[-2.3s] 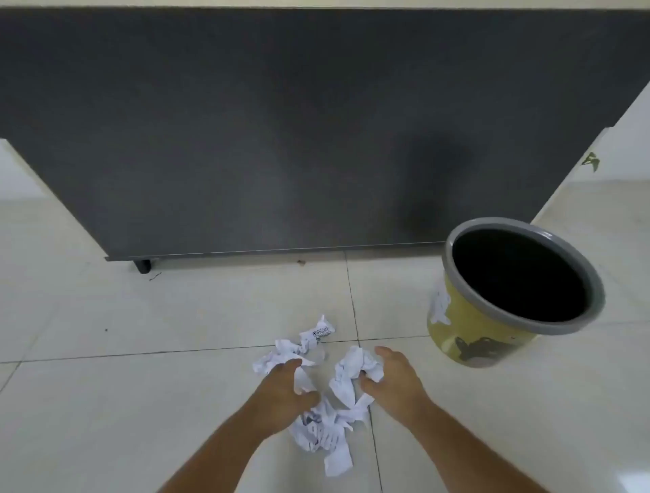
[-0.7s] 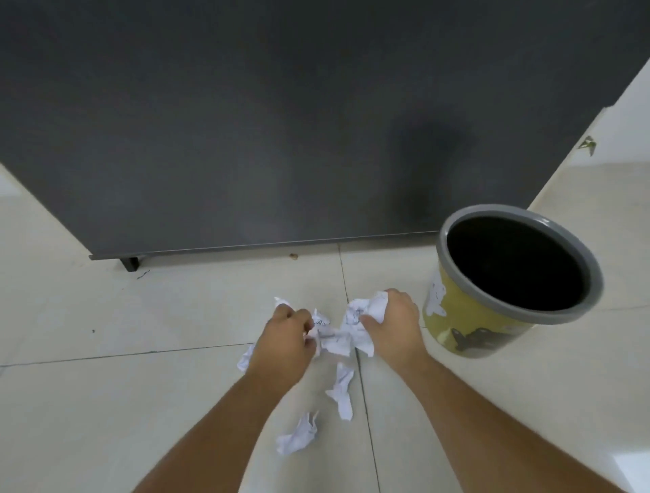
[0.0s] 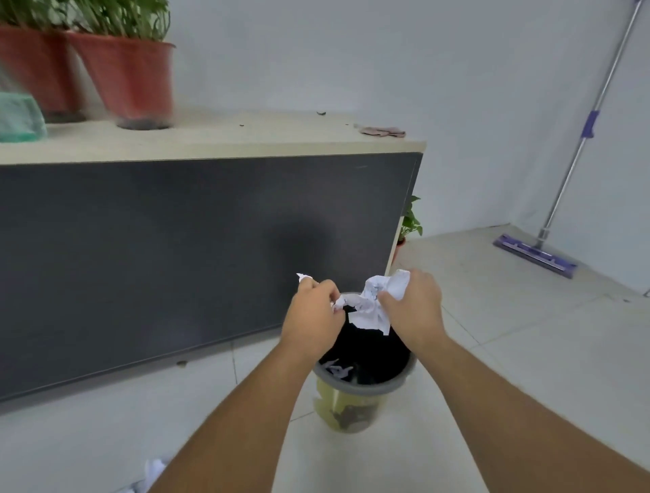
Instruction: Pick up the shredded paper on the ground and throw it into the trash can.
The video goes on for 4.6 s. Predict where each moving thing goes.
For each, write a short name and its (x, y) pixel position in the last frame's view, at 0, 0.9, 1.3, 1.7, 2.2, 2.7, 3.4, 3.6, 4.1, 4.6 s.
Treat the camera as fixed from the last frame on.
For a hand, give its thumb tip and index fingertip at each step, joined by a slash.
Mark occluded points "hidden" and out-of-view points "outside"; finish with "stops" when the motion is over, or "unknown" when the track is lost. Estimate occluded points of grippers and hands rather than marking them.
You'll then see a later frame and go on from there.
large crumpled white paper: (378, 300) (369, 342) (360, 367) hidden hidden hidden hidden hidden hidden hidden
wad of white paper shreds: (325, 295) (329, 326) hidden hidden hidden hidden hidden hidden hidden hidden
long crumpled paper strip: (151, 475) (151, 475) (151, 475) (151, 475) (151, 475) outside (177, 459) (198, 400) (350, 276) (357, 283)
small twisted paper scrap: outside outside outside outside outside outside (217, 470) (238, 416) (394, 292) (398, 298)
left hand: (334, 305)/(336, 305) (348, 347)/(349, 336) (347, 357)/(351, 325) (237, 390)/(227, 355) outside/(172, 459) outside/(190, 478) (170, 462)/(173, 463) (195, 408)/(200, 413) (341, 283)/(346, 287) (349, 288)/(353, 294)
right hand: (389, 295)/(392, 300) (370, 332)/(386, 321) (369, 328)/(383, 315) (274, 356)/(288, 335) outside/(226, 466) outside (221, 481)/(219, 458) (240, 424)/(241, 400) (382, 299)/(389, 278) (385, 305)/(394, 284)

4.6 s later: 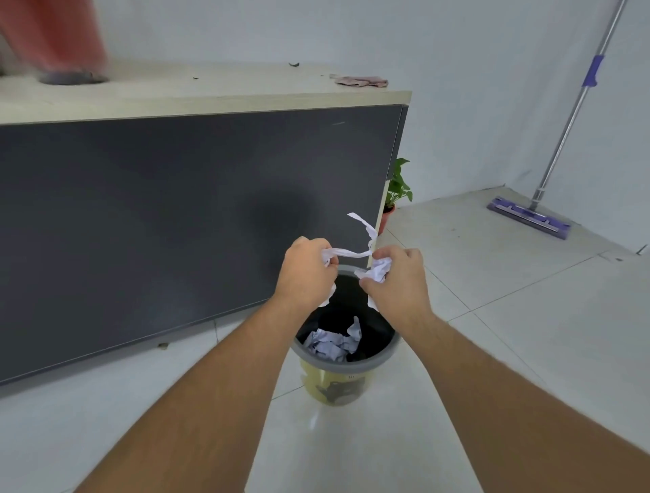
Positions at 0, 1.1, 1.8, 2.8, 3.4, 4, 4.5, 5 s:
paper scrap with QR code: (179, 434) (179, 434) (183, 478) (224, 349) (367, 252) (359, 269) hidden hidden
small folded white paper scrap: outside outside outside (203, 361) (354, 254) (346, 272) hidden hidden
left hand: (323, 261)/(328, 268) (204, 380)/(189, 348) outside/(188, 487) (204, 370)/(202, 353) (355, 268)/(348, 248) (347, 283)/(341, 266) (331, 321)/(331, 279) (306, 328)/(301, 291)
right hand: (364, 278)/(374, 255) (243, 339)/(252, 313) outside/(187, 455) (220, 365)/(214, 346) (358, 265)/(360, 246) (353, 283)/(353, 264) (349, 310)/(357, 276) (324, 317)/(333, 283)

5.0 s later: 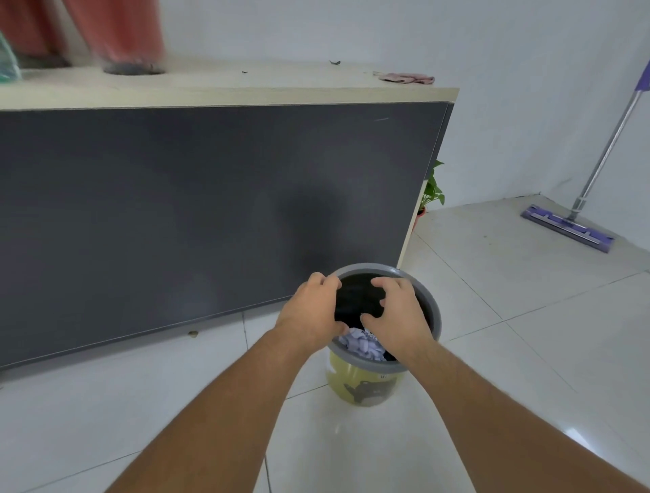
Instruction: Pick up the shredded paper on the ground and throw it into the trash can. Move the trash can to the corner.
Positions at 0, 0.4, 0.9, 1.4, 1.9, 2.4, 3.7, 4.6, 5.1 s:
left hand: (344, 322)/(340, 285) (335, 333)/(324, 298) (351, 312)/(335, 287) (340, 325)/(325, 304) (331, 318)/(323, 293) outside unknown
right hand: (364, 312)/(373, 279) (370, 326)/(380, 292) (416, 304)/(427, 279) (420, 329)/(438, 313) (434, 326)/(435, 308) (582, 14)/(571, 14) unknown

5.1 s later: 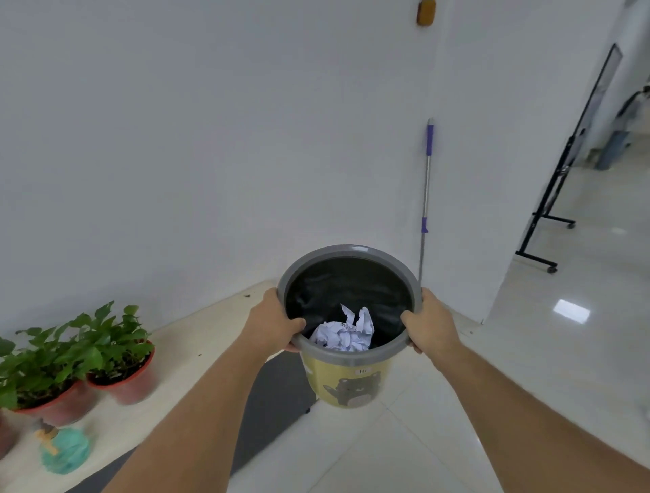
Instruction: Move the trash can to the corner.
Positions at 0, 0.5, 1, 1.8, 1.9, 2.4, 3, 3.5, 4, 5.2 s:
left hand: (304, 322)/(289, 299) (390, 319)/(371, 297) (407, 286)/(392, 270) (396, 230)/(385, 220) (395, 227)/(384, 217) (376, 226)/(366, 217) (363, 238)/(353, 230) (361, 283)/(351, 275) (358, 333)/(351, 324) (357, 346)/(350, 335)
right hand: (406, 314)/(410, 297) (498, 322)/(500, 306) (496, 288)/(498, 277) (452, 227)/(454, 222) (448, 223)/(450, 218) (424, 219)/(425, 212) (407, 233)/(407, 227) (398, 279)/(398, 272) (389, 329)/(389, 322) (388, 343)/(389, 334)

